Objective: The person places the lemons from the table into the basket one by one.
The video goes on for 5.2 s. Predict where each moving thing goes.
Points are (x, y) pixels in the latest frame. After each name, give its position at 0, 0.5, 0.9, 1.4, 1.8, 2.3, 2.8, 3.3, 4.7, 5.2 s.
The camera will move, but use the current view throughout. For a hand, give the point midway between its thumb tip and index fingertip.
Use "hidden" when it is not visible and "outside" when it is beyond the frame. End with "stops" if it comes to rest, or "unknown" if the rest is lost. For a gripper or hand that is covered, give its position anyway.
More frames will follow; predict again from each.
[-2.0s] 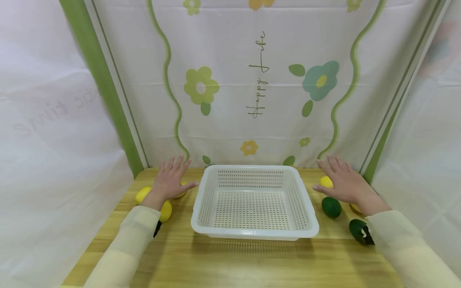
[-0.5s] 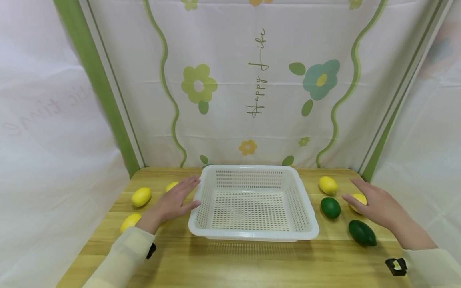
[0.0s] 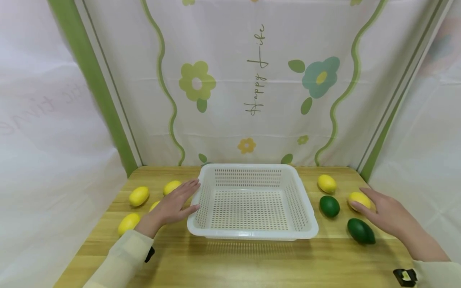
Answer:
dark green lemon: (361, 231) (361, 231) (361, 231) (360, 231) (361, 231) (360, 230) (360, 229) (358, 222) (340, 196) (331, 190)
right hand: (360, 198) (363, 210) (362, 220) (359, 224) (357, 227) (357, 228) (357, 228) (357, 223) (340, 198) (329, 190)

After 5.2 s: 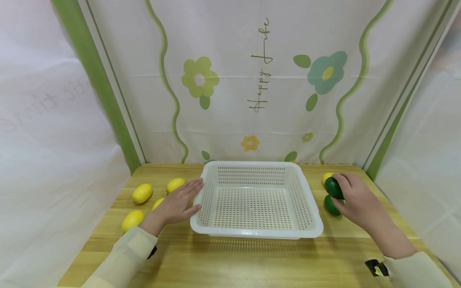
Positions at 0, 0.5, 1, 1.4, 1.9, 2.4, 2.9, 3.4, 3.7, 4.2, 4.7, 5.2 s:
dark green lemon: (336, 189) (327, 185) (317, 182) (312, 182) (303, 182) (294, 183) (282, 185) (270, 189) (266, 191) (263, 195) (263, 202) (264, 208)
right hand: (335, 189) (328, 187) (318, 184) (312, 184) (303, 182) (293, 183) (281, 186) (269, 190) (264, 191) (260, 197) (261, 206) (262, 212)

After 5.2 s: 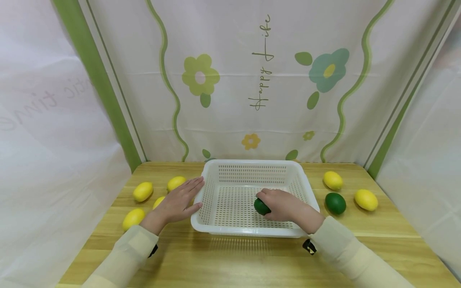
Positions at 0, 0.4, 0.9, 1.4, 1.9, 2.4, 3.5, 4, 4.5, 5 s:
dark green lemon: (264, 206) (263, 212) (269, 216) stops
right hand: (262, 211) (261, 211) (263, 209) (268, 204) (275, 196) (290, 186) (330, 179) (336, 188) (333, 195) (330, 197)

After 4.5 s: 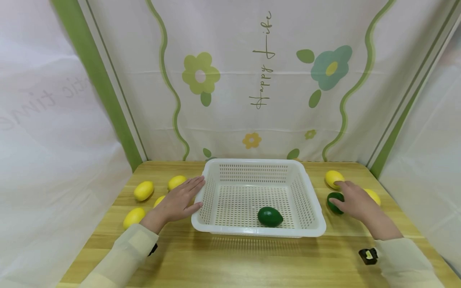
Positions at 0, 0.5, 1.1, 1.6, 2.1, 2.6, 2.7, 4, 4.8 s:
dark green lemon: (336, 202) (337, 202) (336, 203) (336, 202) (336, 202) (336, 201) (335, 200) (334, 184) (332, 176)
right hand: (335, 195) (332, 196) (330, 199) (330, 199) (330, 201) (330, 201) (329, 200) (331, 187) (329, 177)

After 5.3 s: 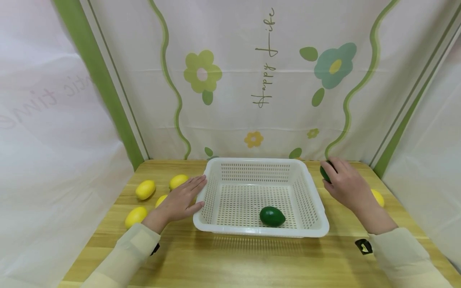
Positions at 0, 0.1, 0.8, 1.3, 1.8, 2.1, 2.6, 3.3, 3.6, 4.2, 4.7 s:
dark green lemon: (330, 172) (328, 171) (310, 172) (299, 175) (288, 181) (285, 183) (284, 189) (285, 193) (286, 195) (288, 199) (289, 200)
right hand: (328, 172) (325, 172) (306, 173) (294, 177) (283, 184) (280, 187) (278, 192) (279, 197) (280, 199) (283, 203) (284, 204)

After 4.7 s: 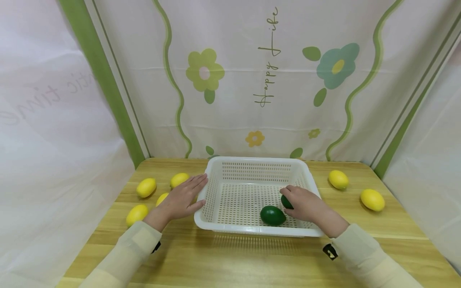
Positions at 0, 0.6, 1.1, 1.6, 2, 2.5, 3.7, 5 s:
right hand: (284, 203) (287, 197) (291, 193) (299, 188) (310, 185) (326, 182) (362, 180) (371, 191)

